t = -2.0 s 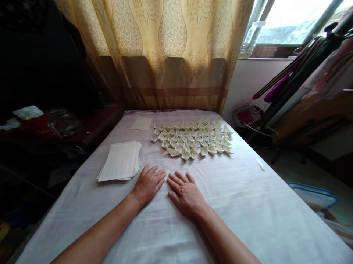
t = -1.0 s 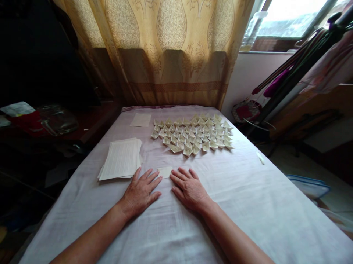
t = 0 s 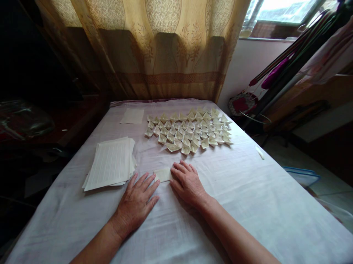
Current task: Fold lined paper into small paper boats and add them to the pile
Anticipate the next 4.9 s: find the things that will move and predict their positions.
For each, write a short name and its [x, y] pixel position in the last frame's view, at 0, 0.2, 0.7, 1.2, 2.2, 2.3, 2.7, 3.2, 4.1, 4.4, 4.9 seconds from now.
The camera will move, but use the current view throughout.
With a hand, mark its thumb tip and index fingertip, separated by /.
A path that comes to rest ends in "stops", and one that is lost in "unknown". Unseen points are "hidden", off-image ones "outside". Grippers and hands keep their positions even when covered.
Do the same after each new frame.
small folded lined paper: [163, 175] [163, 175] [166, 182] [166, 180] [166, 176] stops
left hand: [157, 196]/[160, 183] [156, 196]/[160, 183] [155, 192]/[163, 184] [160, 191]/[162, 187] [164, 187]/[170, 179] [164, 187]/[171, 182] stops
right hand: [172, 181]/[169, 171] [173, 179]/[169, 172] [177, 184]/[173, 186] [173, 187]/[171, 182] [173, 183]/[173, 184] [175, 182]/[174, 184] [178, 181]/[174, 183] stops

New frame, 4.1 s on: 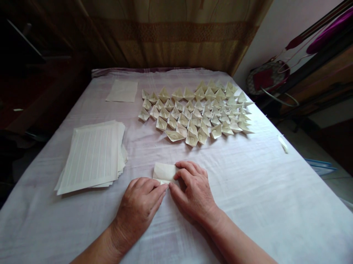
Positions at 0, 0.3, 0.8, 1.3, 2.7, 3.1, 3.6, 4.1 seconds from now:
small folded lined paper: [164, 175] [164, 174] [164, 174] [164, 174] [161, 178] [164, 177] [171, 179] [160, 187]
left hand: [163, 192]/[168, 186] [163, 191]/[168, 186] [162, 191]/[168, 185] [162, 191]/[168, 185] [150, 211]/[160, 196] [163, 204]/[160, 199] [162, 191]/[166, 188] [153, 207]/[163, 199]
right hand: [174, 182]/[176, 182] [174, 181]/[175, 181] [174, 181]/[175, 180] [174, 180]/[175, 181] [174, 180]/[174, 181] [173, 180]/[174, 181] [181, 183]/[168, 176] [173, 198]/[168, 200]

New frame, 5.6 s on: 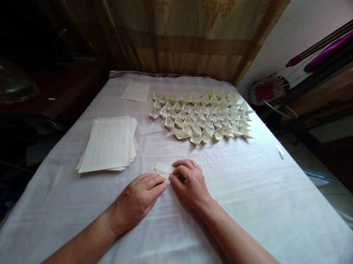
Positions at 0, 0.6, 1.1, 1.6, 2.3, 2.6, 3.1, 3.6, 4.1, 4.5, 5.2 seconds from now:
small folded lined paper: [163, 172] [163, 171] [164, 171] [168, 172] [166, 172] [165, 171] [170, 168] [175, 175] [166, 178] [168, 176] [170, 176]
left hand: [159, 190]/[169, 185] [158, 190]/[170, 184] [160, 190]/[171, 184] [160, 190]/[170, 186] [154, 195]/[168, 189] [167, 191]/[167, 190] [164, 178]/[168, 180] [163, 175]/[170, 173] [156, 171]/[161, 175] [165, 188]/[168, 180] [163, 181]/[170, 173]
right hand: [173, 174]/[173, 177] [173, 173]/[172, 176] [171, 178]/[172, 177] [182, 173]/[180, 174] [175, 176]/[176, 175] [175, 176]/[175, 172] [181, 171]/[178, 172] [186, 171]/[175, 163] [177, 179]/[172, 179] [176, 178]/[171, 177] [176, 171]/[177, 175]

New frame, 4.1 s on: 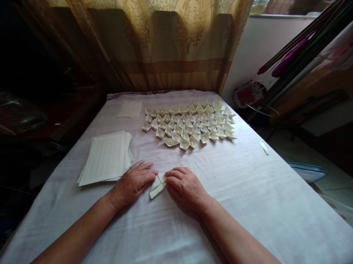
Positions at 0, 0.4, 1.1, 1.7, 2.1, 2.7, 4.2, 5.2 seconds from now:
small folded lined paper: [158, 185] [160, 183] [162, 182] [161, 182] [159, 182] [160, 183] [164, 171] [161, 178]
left hand: [149, 179]/[154, 182] [157, 194]/[161, 186] [155, 187]/[162, 179] [153, 182]/[157, 179] [154, 181]/[157, 182] [148, 182]/[151, 182] [156, 173]/[161, 175] [150, 182]/[150, 187]
right hand: [168, 184]/[164, 185] [168, 184]/[163, 183] [168, 177]/[169, 181] [168, 175]/[170, 179] [165, 177]/[165, 178] [172, 175]/[172, 176] [173, 169]/[170, 172] [171, 176]/[173, 180]

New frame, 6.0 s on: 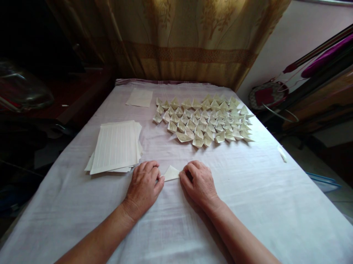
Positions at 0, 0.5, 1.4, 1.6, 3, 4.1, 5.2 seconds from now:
small folded lined paper: [172, 174] [172, 172] [174, 171] [175, 172] [178, 167] [182, 171] [176, 168]
left hand: [160, 176]/[159, 180] [164, 177]/[163, 177] [168, 175]/[168, 169] [168, 174]/[169, 168] [179, 172]/[175, 170] [179, 174]/[183, 173] [173, 170]/[169, 155]
right hand: [182, 171]/[184, 175] [173, 173]/[179, 174] [188, 171]/[184, 168] [184, 173]/[183, 166] [187, 169]/[184, 168] [187, 173]/[184, 175] [193, 170]/[190, 175]

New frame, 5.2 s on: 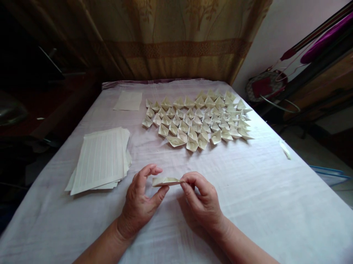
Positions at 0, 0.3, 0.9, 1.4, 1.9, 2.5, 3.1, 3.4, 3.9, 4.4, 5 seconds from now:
small folded lined paper: [167, 182] [165, 181] [171, 179] [174, 179] [171, 184] [170, 191] [166, 196] [171, 192] [173, 177] [173, 180] [172, 181]
left hand: [164, 184]/[157, 167] [161, 182]/[159, 168] [159, 182]/[161, 183] [160, 183]/[163, 186] [161, 184]/[160, 190] [161, 196]/[161, 197] [157, 197]/[160, 190] [163, 196]/[159, 195] [162, 185]/[161, 187] [161, 185]/[160, 187] [158, 185]/[156, 189]
right hand: [185, 183]/[182, 188] [182, 184]/[182, 189] [189, 181]/[186, 183] [188, 179]/[186, 183] [188, 186]/[183, 187] [188, 190]/[182, 190] [187, 193]/[179, 194] [188, 186]/[183, 188] [190, 179]/[189, 182] [188, 181]/[186, 183] [184, 183]/[185, 186]

